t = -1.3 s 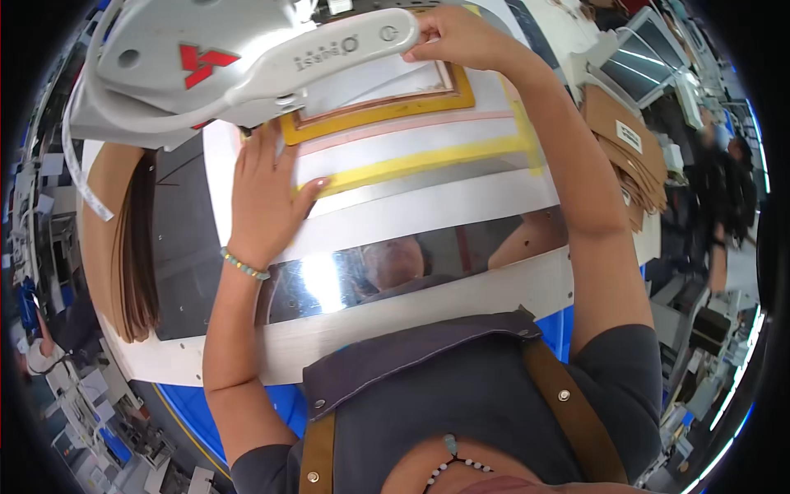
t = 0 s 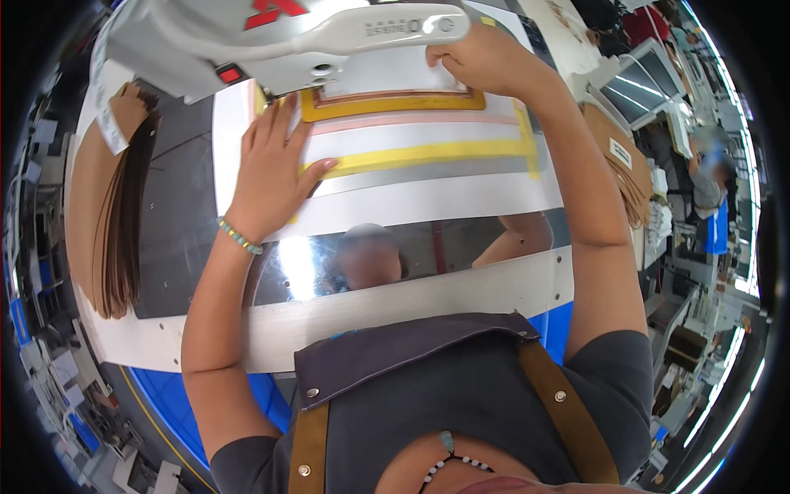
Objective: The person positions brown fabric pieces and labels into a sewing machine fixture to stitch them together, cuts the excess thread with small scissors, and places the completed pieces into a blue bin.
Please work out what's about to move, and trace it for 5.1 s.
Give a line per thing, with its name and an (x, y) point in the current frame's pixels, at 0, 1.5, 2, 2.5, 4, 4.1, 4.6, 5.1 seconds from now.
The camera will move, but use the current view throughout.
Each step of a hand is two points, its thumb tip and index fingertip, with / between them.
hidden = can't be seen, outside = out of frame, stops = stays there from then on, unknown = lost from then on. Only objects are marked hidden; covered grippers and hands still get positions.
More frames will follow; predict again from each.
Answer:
large brown fabric panel: (90, 204) (80, 211) (156, 181) (222, 149) (397, 81) (393, 79) (430, 84) (488, 86)
left hand: (329, 160)/(304, 114) (116, 131)/(117, 129) (246, 179)/(250, 163) (165, 223)/(166, 204) (283, 162)/(281, 123) (280, 163)/(277, 126) (273, 157)/(278, 126) (260, 156)/(268, 120)
right hand: (455, 62)/(442, 66) (479, 75)/(459, 63) (307, 176)/(286, 164) (360, 145)/(355, 137) (508, 145)/(508, 114) (506, 145)/(506, 114) (504, 146)/(508, 115) (639, 130)/(645, 119)

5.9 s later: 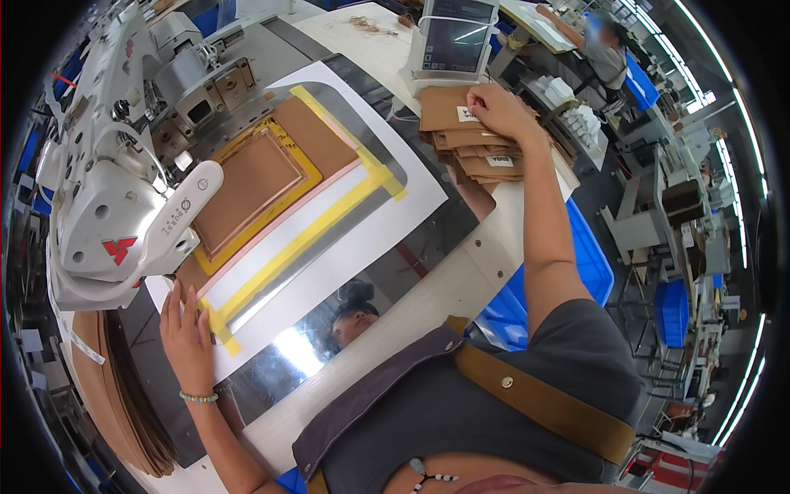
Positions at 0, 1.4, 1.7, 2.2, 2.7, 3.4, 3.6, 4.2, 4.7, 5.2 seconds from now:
large brown fabric panel: (257, 188) (274, 237) stops
brown fabric piece with white label: (463, 112) (232, 204) (244, 193) (246, 190) (246, 183) (245, 210) (251, 220) (277, 242) stops
left hand: (200, 313)/(189, 288) (194, 235)/(194, 213) (198, 228)/(199, 207) (194, 230)/(198, 211) (184, 238)/(185, 214) (176, 252)/(173, 240) (178, 267)/(175, 255) (222, 294)/(222, 278) (252, 278)/(247, 246) (255, 276)/(245, 250)
right hand: (472, 109)/(477, 109) (226, 200)/(221, 186) (233, 228)/(214, 237) (239, 230)/(220, 243) (235, 225)/(221, 237) (221, 210)/(201, 217) (227, 216)/(207, 225) (243, 242)/(226, 251) (331, 186)/(306, 179) (326, 191)/(301, 185)

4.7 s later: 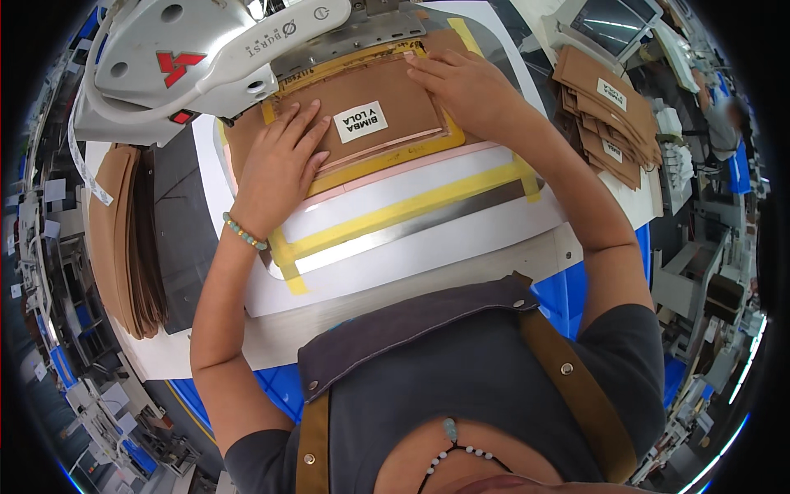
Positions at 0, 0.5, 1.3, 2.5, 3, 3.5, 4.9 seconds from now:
brown fabric piece with white label: (360, 121) (363, 122) (351, 123) (259, 156) (259, 153) (260, 153) (234, 84)
left hand: (319, 153)/(326, 118) (323, 152)/(322, 121) (339, 148)/(333, 117) (296, 146)/(297, 121) (284, 207)/(293, 172) (290, 206)/(299, 171) (230, 122)/(246, 105)
right hand: (441, 90)/(417, 72) (434, 93)/(409, 76) (414, 92)/(385, 81) (378, 116)/(358, 108) (339, 152)/(307, 153) (345, 158)/(311, 155) (584, 244)/(578, 241)

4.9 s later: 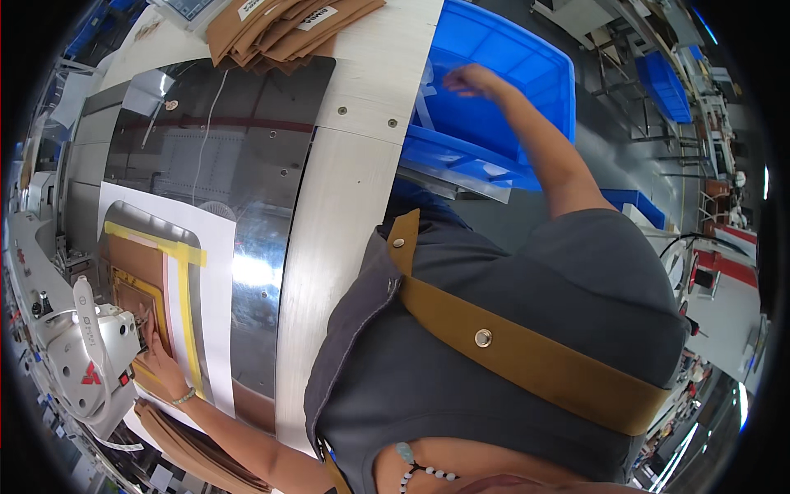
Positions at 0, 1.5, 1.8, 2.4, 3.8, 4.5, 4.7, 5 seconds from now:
large brown fabric panel: (138, 303) (154, 241) (148, 231) (149, 340) hidden hidden hidden hidden
brown fabric piece with white label: (136, 311) (153, 248) (152, 224) (146, 324) hidden hidden hidden hidden
stack of white backing sheets: hidden hidden hidden (401, 9) (184, 228) (176, 251) (180, 250) (184, 248)
left hand: (155, 333)/(150, 314) (158, 370)/(152, 363) (150, 325)/(138, 324) (125, 362)/(126, 364) (204, 412)/(185, 404) (185, 285)/(151, 282) (185, 286)/(151, 282) (188, 286)/(164, 283)
right hand: (447, 74)/(442, 78) (398, 102)/(406, 106) (383, 95)/(388, 97) (416, 18)/(396, 19) (177, 243)/(171, 241) (169, 262)/(166, 261) (174, 264)/(169, 260) (178, 267)/(171, 265)

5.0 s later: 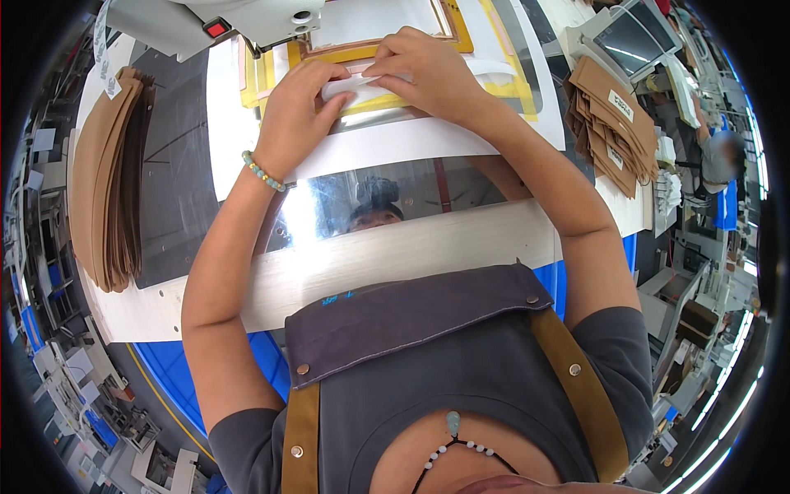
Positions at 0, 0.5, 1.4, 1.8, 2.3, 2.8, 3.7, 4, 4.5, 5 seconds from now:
stack of white backing sheets: (401, 89) (389, 83) (410, 77) (403, 72) (415, 76) (389, 93) (388, 89) (384, 94) (382, 92) (378, 91)
small bunch of white backing sheets: (383, 82) (437, 76) (576, 270) (540, 246) hidden hidden hidden hidden hidden hidden
left hand: (349, 100)/(344, 68) (354, 105)/(349, 77) (359, 97)/(382, 74) (384, 87)/(398, 66) (386, 93)/(393, 65) (322, 112)/(322, 82) (302, 140)/(300, 102) (305, 141)/(300, 103) (318, 123)/(314, 86) (327, 115)/(314, 93)
right hand: (375, 85)/(370, 74) (412, 39)/(407, 39) (595, 258)/(588, 253) (560, 241)/(554, 241) (667, 244)/(666, 236) (459, 96)/(449, 68) (465, 112)/(472, 70) (465, 96)/(475, 57) (456, 95)/(449, 67) (446, 84)/(443, 71)

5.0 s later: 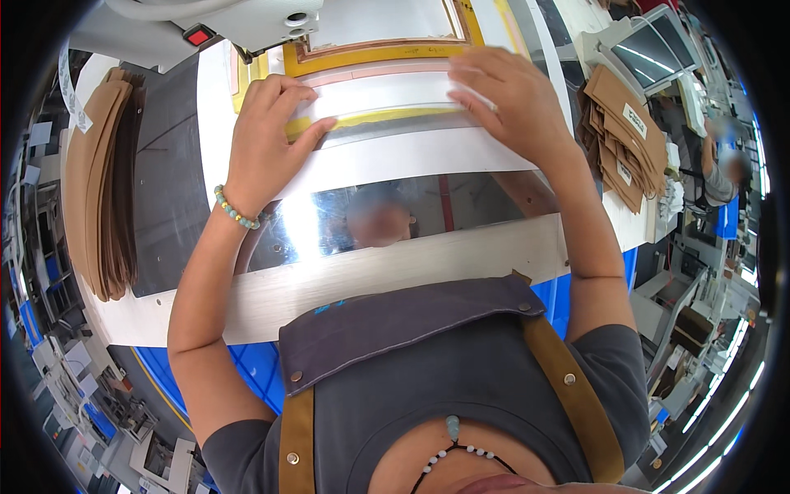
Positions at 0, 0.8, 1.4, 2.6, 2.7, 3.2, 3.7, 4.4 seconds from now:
stack of white backing sheets: (383, 94) (361, 98) (375, 102) (390, 98) stops
thin white backing sheet: hidden hidden (378, 88) (378, 27) (373, 28) (369, 24) (375, 22) (377, 22)
left hand: (326, 122)/(313, 98) (335, 121)/(322, 90) (342, 121)/(323, 96) (308, 115)/(288, 76) (309, 114)/(289, 75) (303, 106)/(289, 72) stops
right hand: (459, 93)/(456, 78) (371, 92)/(376, 84) (379, 77)/(376, 71) (348, 36)/(342, 35) (341, 39)/(338, 38) (423, 18)/(422, 14) (457, 34)/(453, 34) (449, 4)/(435, 12)

